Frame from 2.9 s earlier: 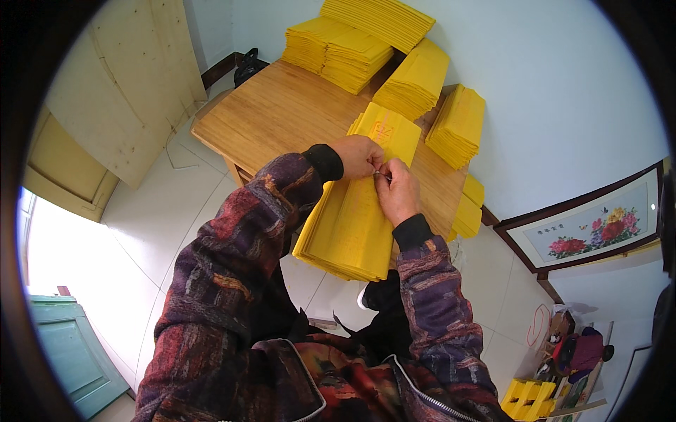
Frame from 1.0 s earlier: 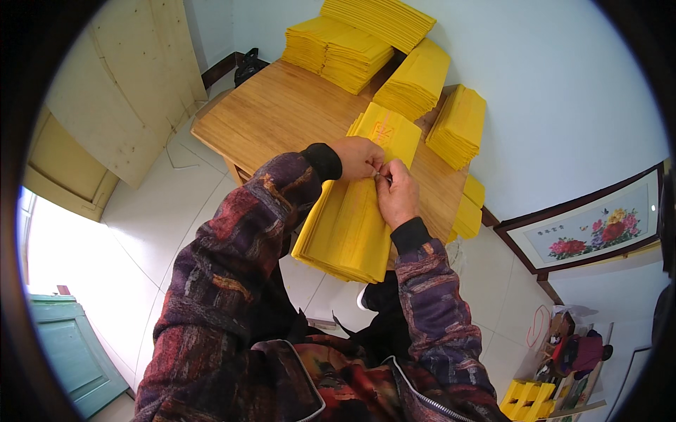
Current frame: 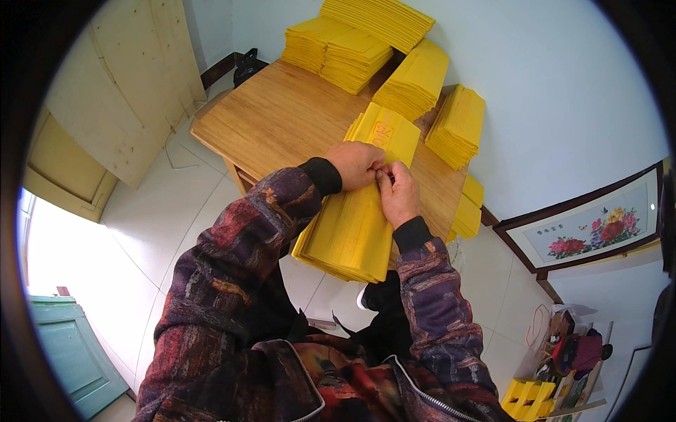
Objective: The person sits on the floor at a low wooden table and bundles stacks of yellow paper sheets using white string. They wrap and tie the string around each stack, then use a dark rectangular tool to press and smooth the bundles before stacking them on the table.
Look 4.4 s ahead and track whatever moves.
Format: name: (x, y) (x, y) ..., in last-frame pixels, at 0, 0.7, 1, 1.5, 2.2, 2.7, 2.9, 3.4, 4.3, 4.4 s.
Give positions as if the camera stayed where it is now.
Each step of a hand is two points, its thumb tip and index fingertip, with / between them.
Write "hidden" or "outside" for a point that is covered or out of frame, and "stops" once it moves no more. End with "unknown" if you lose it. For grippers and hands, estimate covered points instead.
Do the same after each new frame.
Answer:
bundle of yellow paper sheets: (359, 193) (359, 193) (359, 193) (359, 193) (359, 193) (359, 193) (362, 187) (363, 183) (496, 187) (518, 181)
white string: (379, 171) (377, 174) (378, 174) (378, 173) (376, 174) (374, 174) (374, 174) (366, 175) (455, 161) (466, 163)
left hand: (373, 174)/(371, 167) (372, 171)/(373, 169) (373, 173)/(373, 171) (373, 174)/(371, 170) (366, 167)/(367, 164) (358, 151)/(358, 138) (356, 152)/(346, 122) (347, 155)/(323, 144) (456, 171)/(431, 82) (465, 172)/(446, 81)
right hand: (380, 171)/(386, 173) (381, 175)/(386, 175) (379, 175)/(384, 175) (381, 174)/(387, 174) (383, 177)/(388, 176) (390, 181)/(395, 170) (402, 177)/(408, 173) (397, 187)/(384, 180) (502, 195)/(522, 129) (510, 208)/(539, 129)

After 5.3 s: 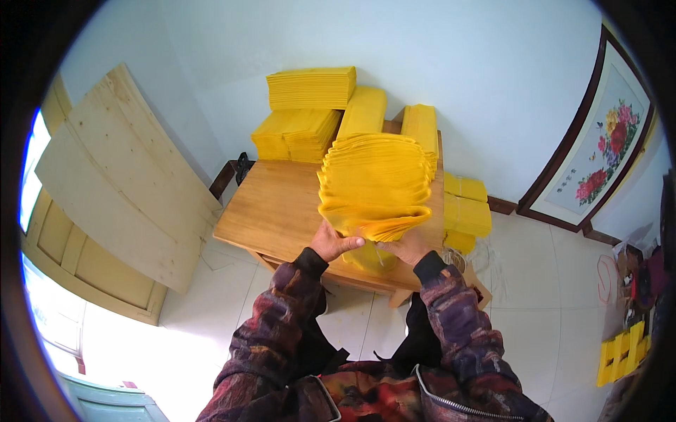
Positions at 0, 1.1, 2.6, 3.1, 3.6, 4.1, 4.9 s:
bundle of yellow paper sheets: (374, 203) (376, 231) (375, 235) (377, 236) (374, 231) stops
white string: (374, 246) (383, 207) hidden hidden (370, 214) stops
left hand: (366, 243)/(353, 204) (356, 208)/(372, 217) (378, 208)/(373, 188) (383, 209)/(373, 190) (336, 215)/(333, 207) (354, 224)/(343, 213) (357, 209)/(349, 198)
right hand: (372, 251)/(390, 200) (402, 229)/(387, 233) (383, 210)/(389, 192) (384, 214)/(393, 196) (391, 206)/(399, 188) (391, 215)/(395, 195) (389, 199)/(397, 180)

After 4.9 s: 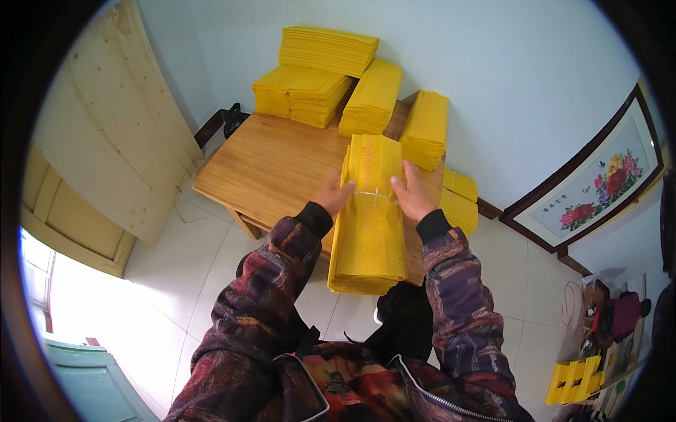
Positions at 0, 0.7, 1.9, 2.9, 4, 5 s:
bundle of yellow paper sheets: (371, 207) (365, 214) (376, 211) (396, 184) (391, 157) (378, 161)
white string: (372, 194) (348, 198) (382, 196) hidden (379, 187) (371, 192)
left hand: (355, 184)/(347, 170) (328, 203)/(325, 194) (353, 203)/(357, 206) (358, 216)/(340, 155) (372, 108)/(370, 90) (358, 195)/(347, 155)
right hand: (392, 180)/(402, 162) (358, 184)/(364, 164) (411, 188)/(399, 194) (391, 207)/(394, 178) (422, 125)/(441, 99) (386, 200)/(418, 158)

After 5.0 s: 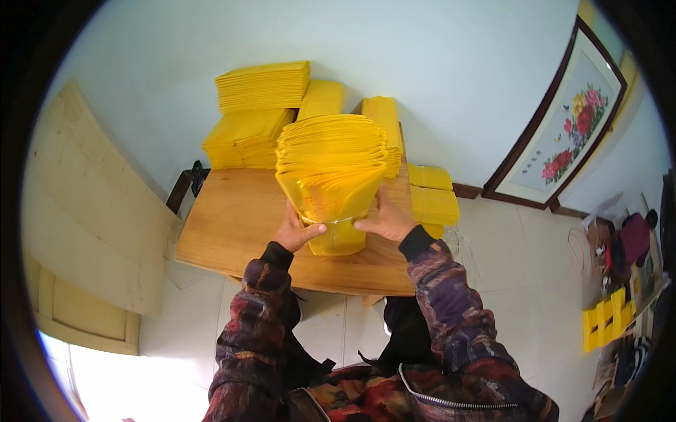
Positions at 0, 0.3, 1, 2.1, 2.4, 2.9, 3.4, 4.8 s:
bundle of yellow paper sheets: (334, 190) (322, 185) (320, 232) (327, 241) (327, 238) (337, 201) (334, 205) (304, 249)
white string: (337, 222) (330, 224) (319, 200) (324, 220) (326, 220) (336, 233) (335, 247) (285, 218)
left hand: (325, 229)/(305, 190) (314, 227)/(309, 198) (287, 216)/(310, 220) (299, 250)/(316, 250) (324, 263)/(307, 237) (327, 253)/(300, 193) (332, 264)/(309, 216) (272, 237)/(294, 237)
right hand: (352, 226)/(374, 172) (342, 227)/(353, 184) (352, 218)/(334, 232) (362, 242)/(343, 245) (347, 257)/(344, 241) (345, 256)/(361, 193) (345, 266)/(358, 206) (317, 246)/(314, 234)

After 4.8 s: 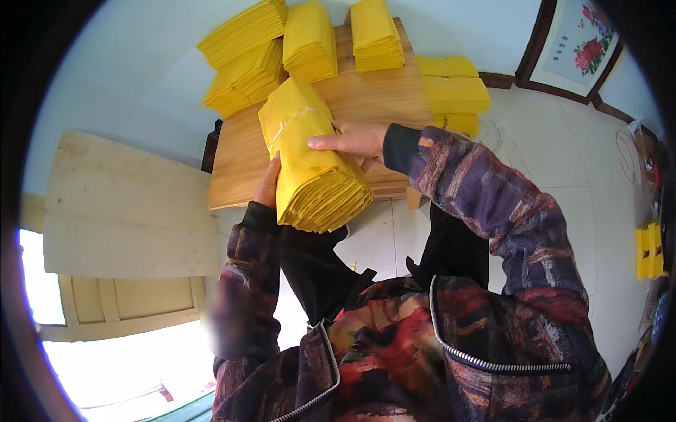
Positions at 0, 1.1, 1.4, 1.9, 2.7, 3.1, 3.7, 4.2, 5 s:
bundle of yellow paper sheets: (308, 153) (326, 141) (332, 141) (335, 144) (324, 143) (327, 141) (334, 150) (306, 168) (256, 272)
white string: (281, 129) (310, 134) (317, 140) (323, 145) (310, 130) (316, 130) (323, 140) (291, 153) (247, 272)
left hand: (276, 151)/(302, 147) (331, 182)/(351, 179) (338, 186)/(360, 186) (342, 194)/(367, 186) (300, 173)/(324, 165) (326, 173)/(323, 165) (335, 183)/(323, 168) (303, 201)/(308, 177) (265, 293)/(262, 286)
right hand: (307, 142)/(317, 136) (287, 114)/(295, 95) (301, 112)/(302, 92) (306, 117)/(306, 95) (422, 212)/(425, 205) (425, 212)/(421, 208) (407, 173)/(394, 174) (370, 185)/(362, 182) (374, 144)/(365, 126)

